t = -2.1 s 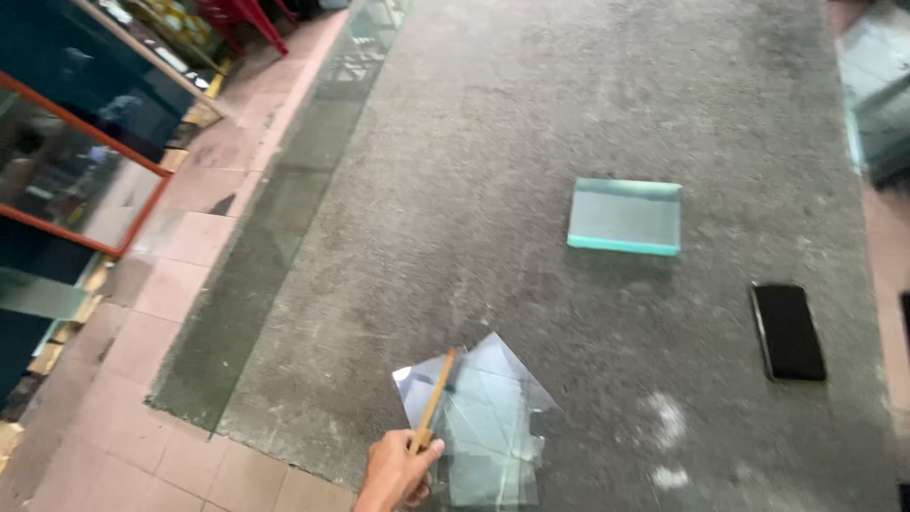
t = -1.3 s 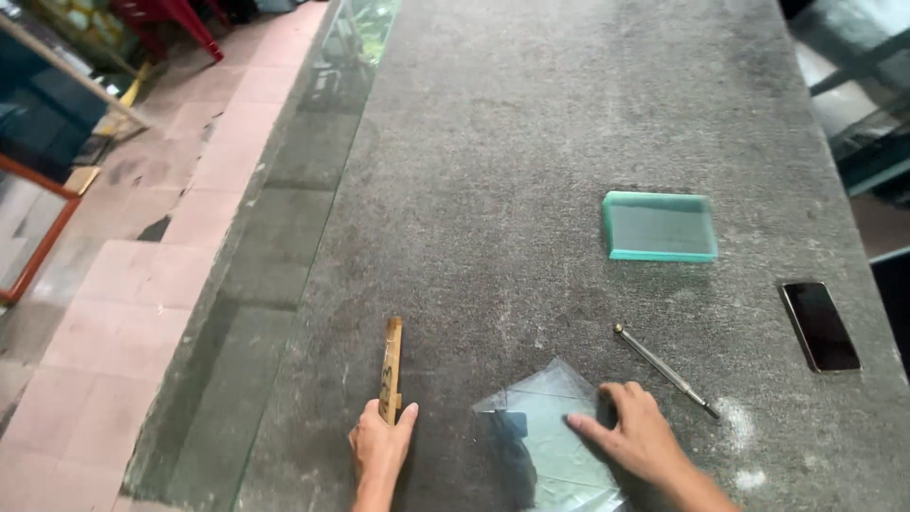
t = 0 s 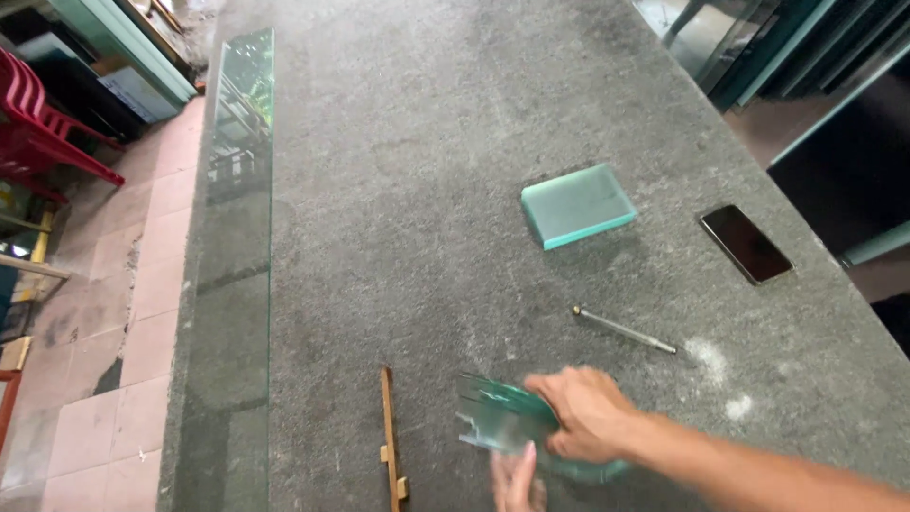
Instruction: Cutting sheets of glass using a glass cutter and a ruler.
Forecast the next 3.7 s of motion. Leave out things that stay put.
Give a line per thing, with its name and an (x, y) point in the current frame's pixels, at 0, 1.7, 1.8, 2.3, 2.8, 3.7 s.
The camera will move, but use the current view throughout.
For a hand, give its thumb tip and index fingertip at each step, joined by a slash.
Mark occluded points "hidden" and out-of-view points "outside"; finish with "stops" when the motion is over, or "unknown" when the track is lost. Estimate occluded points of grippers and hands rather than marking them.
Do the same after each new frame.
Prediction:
stack of small glass panes: (529, 424) (553, 282) (554, 257) (572, 202) (575, 184) (601, 168)
right hand: (552, 444)/(538, 408) (589, 309)/(569, 305) (594, 265)/(572, 266) (604, 188)/(593, 199) (601, 184)/(620, 195) (648, 259)/(568, 186)

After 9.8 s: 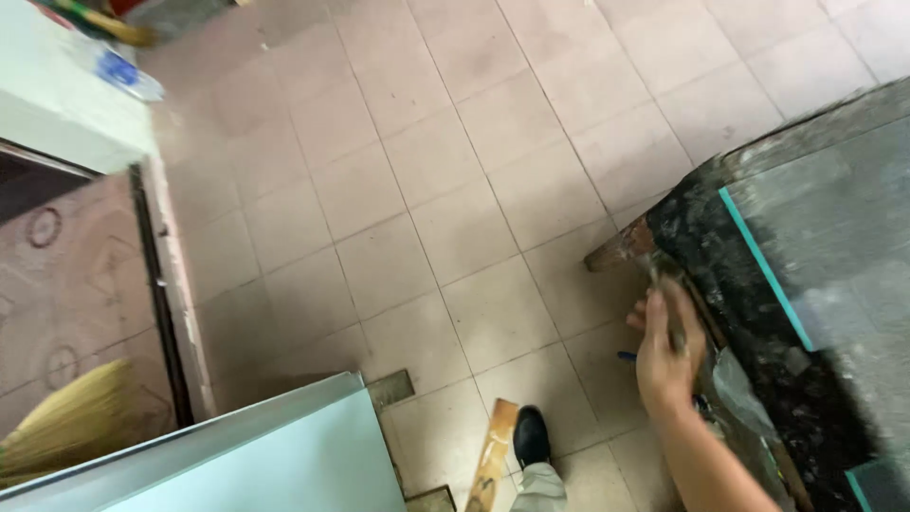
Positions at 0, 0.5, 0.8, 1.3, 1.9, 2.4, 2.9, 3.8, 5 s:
wooden ruler: hidden outside outside (634, 457) (649, 470) (647, 473) (641, 467) outside outside
metal glass cutter: (668, 310) outside outside outside outside outside outside outside outside
right hand: (657, 309)/(661, 290) outside outside outside outside outside (909, 452)/outside outside outside

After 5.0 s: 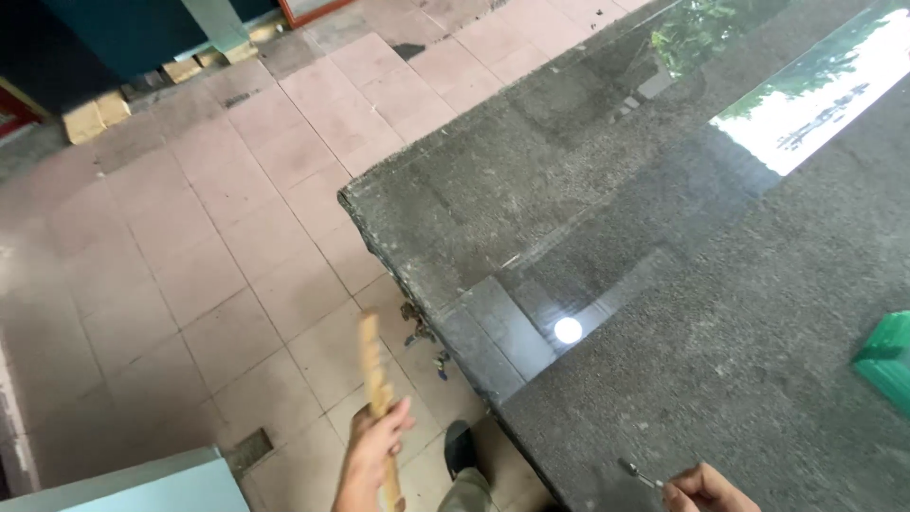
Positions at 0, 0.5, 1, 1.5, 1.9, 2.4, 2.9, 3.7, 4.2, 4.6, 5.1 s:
wooden ruler: (382, 427) (472, 442) (371, 406) (382, 368) (382, 368) (388, 374) (417, 438) (403, 394) (536, 423) (539, 419) (378, 371)
metal glass cutter: (675, 498) (598, 437) (767, 450) (557, 297) (520, 289) (527, 304) (574, 375) (708, 464) outside (689, 437) (554, 329)
small glass pane: (481, 341) (529, 436) (685, 441) (685, 441) (685, 441) (685, 441) (685, 441) (685, 441) (685, 441) (685, 441) hidden
small glass pane: hidden hidden hidden hidden hidden hidden hidden (464, 357) (594, 434) (631, 473) (631, 473)
left hand: (406, 404)/(402, 408) (504, 433)/(495, 439) (397, 357)/(391, 378) (423, 331)/(411, 352) (426, 333)/(410, 354) (433, 341)/(422, 360) (464, 403)/(448, 420) (427, 377)/(423, 380) (561, 410)/(556, 396) (589, 388)/(556, 390) (415, 334)/(403, 352)
right hand: (684, 482)/(689, 487) (581, 436)/(575, 451) (745, 448)/(756, 453) (522, 298)/(522, 298) (491, 286)/(502, 291) (499, 301)/(512, 300) (541, 368)/(555, 369) unknown

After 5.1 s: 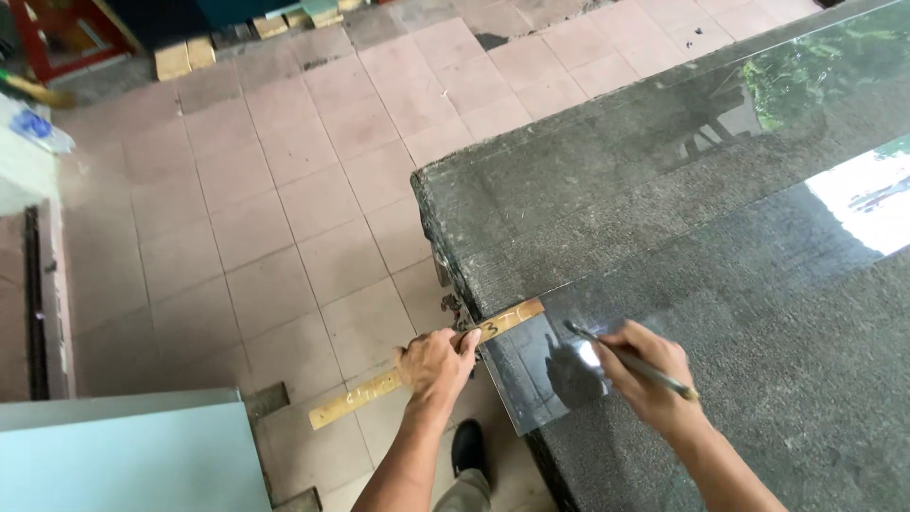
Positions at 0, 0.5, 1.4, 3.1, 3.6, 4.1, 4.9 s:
wooden ruler: (429, 361) (429, 361) (455, 434) (529, 411) (484, 361) (459, 353) (415, 353)
metal glass cutter: (633, 361) (588, 319) (634, 404) hidden hidden (694, 467) (579, 316)
long glass strip: (746, 263) (746, 263) (746, 263) (746, 263) (755, 244) (747, 257) (747, 257)
left hand: (474, 333)/(456, 348) (477, 332)/(458, 351) (508, 407)/(489, 424) (560, 396)/(541, 393) (492, 344)/(495, 347) (482, 332)/(471, 344) (462, 327)/(442, 343)
right hand: (600, 350)/(606, 353) (560, 309)/(570, 316) (602, 390)/(619, 395) unknown

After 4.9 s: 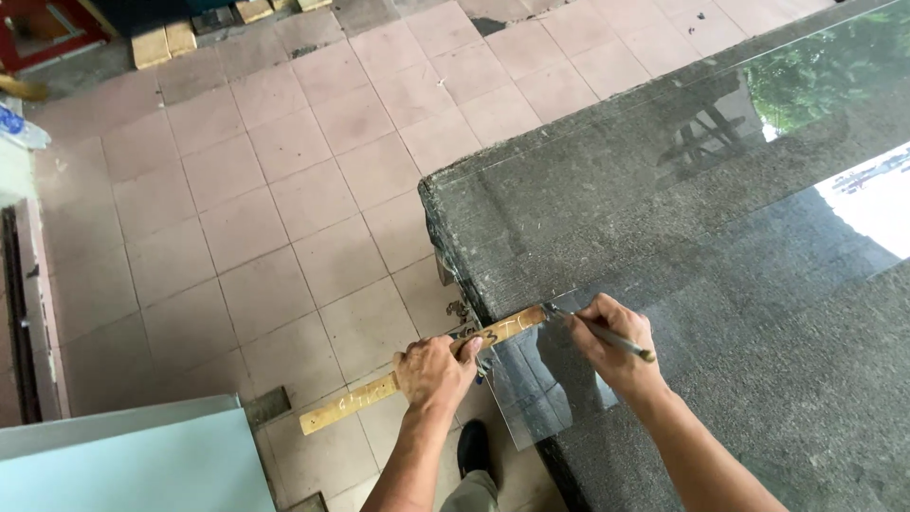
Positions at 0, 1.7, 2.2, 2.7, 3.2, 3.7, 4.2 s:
wooden ruler: (427, 368) (475, 396) (597, 460) (502, 419) (447, 367) (453, 371) (470, 423)
metal glass cutter: (603, 333) hidden hidden hidden (642, 340) (622, 335) (651, 387)
small glass pane: hidden (538, 369) (622, 479) outside stops
left hand: (476, 340)/(454, 356) (492, 371)/(488, 373) (631, 477)/(626, 452) (543, 386)/(531, 407) (494, 339)/(475, 353) (500, 345)/(479, 362) (519, 394)/(503, 406)

